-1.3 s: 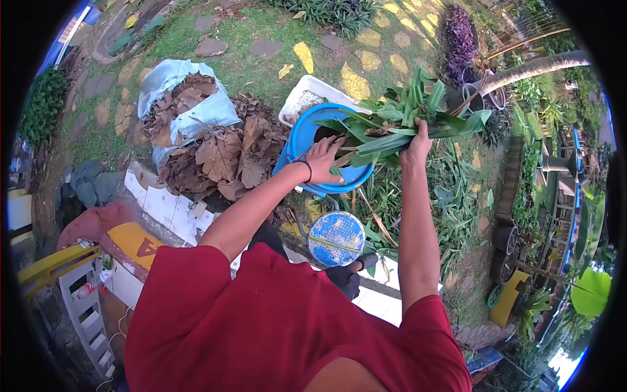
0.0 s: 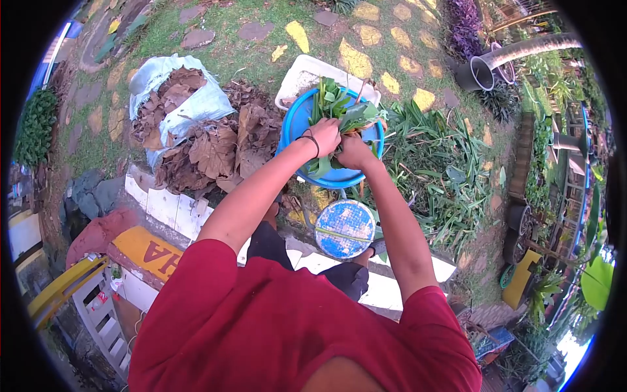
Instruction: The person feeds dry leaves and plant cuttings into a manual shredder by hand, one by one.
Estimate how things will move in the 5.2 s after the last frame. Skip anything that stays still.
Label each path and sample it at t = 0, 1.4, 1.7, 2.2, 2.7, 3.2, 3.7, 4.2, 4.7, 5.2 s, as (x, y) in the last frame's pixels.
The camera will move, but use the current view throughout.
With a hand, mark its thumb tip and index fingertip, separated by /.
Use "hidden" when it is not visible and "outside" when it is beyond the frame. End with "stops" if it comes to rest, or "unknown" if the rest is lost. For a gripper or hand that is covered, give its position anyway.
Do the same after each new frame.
single green leaf blade: hidden (326, 146) (319, 141) (319, 141) (329, 142) (333, 147) (428, 170) (378, 197) hidden hidden
left hand: (339, 135)/(337, 122) (314, 134)/(323, 131) (312, 129)/(319, 127) (311, 131)/(320, 127) (321, 134)/(329, 130) (321, 142)/(332, 135) (439, 227)/(447, 224) (322, 226)/(324, 224) (297, 193)/(298, 194) (304, 179)/(307, 177)
right hand: (335, 151)/(337, 138) (376, 171)/(375, 163) (377, 181)/(378, 174) (378, 193)/(378, 186) (382, 177)/(395, 157) (373, 126)/(368, 119) (459, 214)/(468, 212) (361, 236)/(365, 232) (365, 204)/(367, 200) (354, 212)/(357, 209)

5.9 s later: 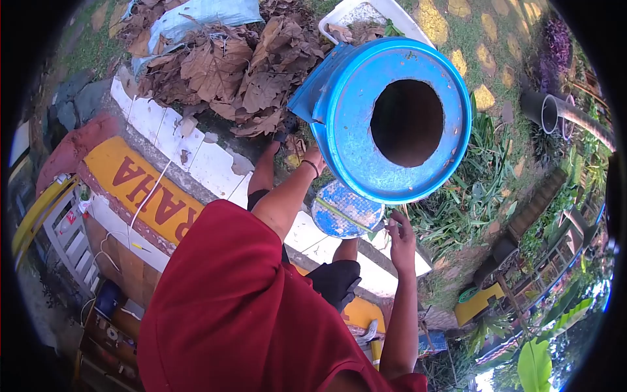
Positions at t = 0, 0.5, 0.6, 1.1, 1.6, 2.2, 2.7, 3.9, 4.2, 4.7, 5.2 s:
blue ring-shaped shredder lid: (399, 121) (399, 121) (399, 121) (404, 122) (368, 153) (246, 182) (247, 184) (246, 179) (248, 180) (247, 174) (242, 172)
large clump of shredded leaves: hidden hidden hidden hidden (381, 134) (359, 102) (361, 105) (368, 113) (366, 114) (364, 122) (362, 123)
left hand: (325, 143)/(329, 139) (325, 136)/(330, 137) (326, 135)/(330, 137) (325, 50)/(340, 48) (273, 122)/(285, 113) (188, 192)/(198, 190) (196, 197)/(204, 194) stops
right hand: (392, 221)/(394, 212) (394, 215)/(396, 206) (404, 209)/(404, 202) (457, 149)/(461, 145) (444, 189)/(461, 166) (351, 81)/(397, 94) (352, 76)/(374, 77) (342, 134)/(336, 128) (377, 129)/(375, 96) (354, 141)/(369, 122) (362, 124)/(369, 125)

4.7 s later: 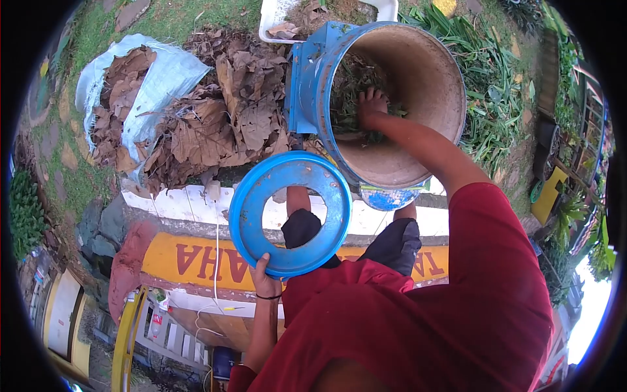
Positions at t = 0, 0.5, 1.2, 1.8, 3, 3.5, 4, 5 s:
blue ring-shaped shredder lid: (290, 214) (285, 215) (284, 216) (289, 205) (272, 232) (265, 227) (272, 228) (273, 219)
large clump of shredded leaves: (361, 101) (360, 102) (353, 95) (354, 79) (345, 85) (375, 87) (345, 96) (353, 104)
left hand: (265, 255)/(266, 247) (264, 257)/(263, 248) (264, 256)/(262, 248) (267, 247)/(265, 237) (245, 280)/(251, 269) (239, 277)/(247, 265) (248, 275)/(254, 264) (253, 269)/(257, 257)
right hand: (362, 122)/(364, 96) (360, 103)/(366, 99) (358, 99)/(364, 94) (346, 76)/(349, 63) (319, 100)/(315, 92) (386, 96)/(373, 78) (338, 127)/(337, 109) (353, 130)/(357, 117)

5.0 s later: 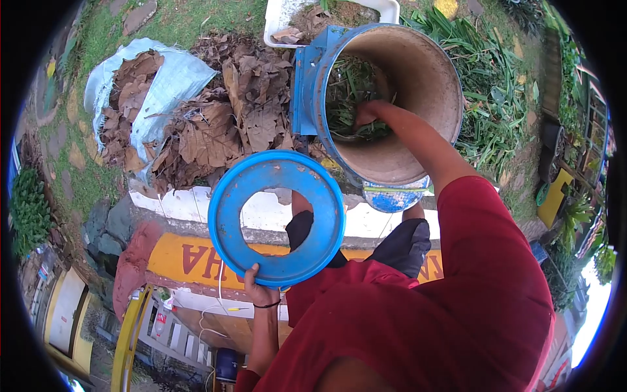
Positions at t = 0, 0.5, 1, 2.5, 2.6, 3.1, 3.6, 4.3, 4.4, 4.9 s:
blue ring-shaped shredder lid: (276, 218) (274, 218) (269, 223) (369, 98) (367, 98) (390, 97) stops
large clump of shredded leaves: (355, 106) (356, 108) (375, 126) (534, 233) (525, 237) (504, 237) (498, 230) (489, 212) (486, 210) (484, 209)
left hand: (255, 265)/(259, 254) (254, 266)/(259, 254) (247, 273)/(251, 261) (317, 134)/(302, 122) (310, 131)/(291, 123) (350, 131)/(311, 106) (290, 165)/(296, 158) (335, 134)/(336, 125) (339, 138)/(341, 128) (341, 137)/(344, 130)
right hand: (355, 132)/(359, 119) (349, 133)/(355, 123) (366, 134)/(363, 141) (555, 230)/(546, 212) (547, 237)/(540, 220) (528, 235)/(519, 221) (520, 221)/(516, 217) (504, 197)/(496, 192) (500, 196)/(494, 192) (498, 193)/(495, 192)

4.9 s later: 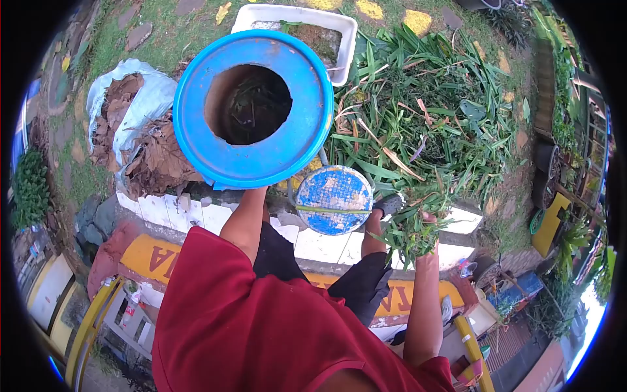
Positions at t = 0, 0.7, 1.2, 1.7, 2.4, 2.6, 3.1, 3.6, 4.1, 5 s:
blue ring-shaped shredder lid: (253, 108) (253, 108) (253, 108) (253, 108) (253, 108) (253, 108) (253, 108) (251, 107) (170, 120) (186, 224)
large clump of shredded leaves: (413, 231) (407, 223) (409, 220) (427, 219) (417, 224) (414, 213) stops
right hand: (424, 210)/(420, 209) (419, 203)/(417, 204) (425, 204)/(412, 200) (439, 211)/(432, 207) (423, 219)/(417, 217) (424, 216)/(419, 220) (427, 221)/(426, 219) (345, 107)/(353, 95) (198, 79)/(234, 55) (274, 106)/(281, 100)

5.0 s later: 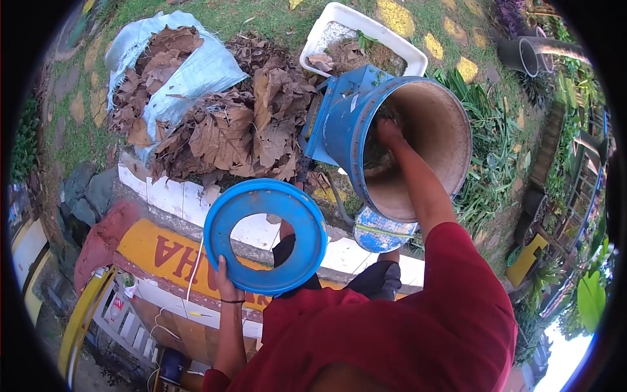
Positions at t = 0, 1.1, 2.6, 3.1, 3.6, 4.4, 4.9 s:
blue ring-shaped shredder lid: (265, 237) (278, 231) (284, 227) (287, 223) (289, 219) stops
small handful of leaf scraps: (386, 120) (375, 121) (346, 134) (335, 121) (368, 110) (344, 126) (370, 142)
left hand: (220, 258)/(229, 255) (237, 251)/(244, 248) (252, 249)/(258, 241) (258, 247)/(261, 237) (259, 242)/(261, 234) (263, 242)/(266, 235) (258, 243)/(258, 233)
right hand: (373, 130)/(378, 126) (376, 126)/(378, 124) (349, 148)/(349, 137) (325, 128)/(327, 129) (356, 101)/(368, 105) (340, 118)/(346, 113) (371, 154)/(367, 142)

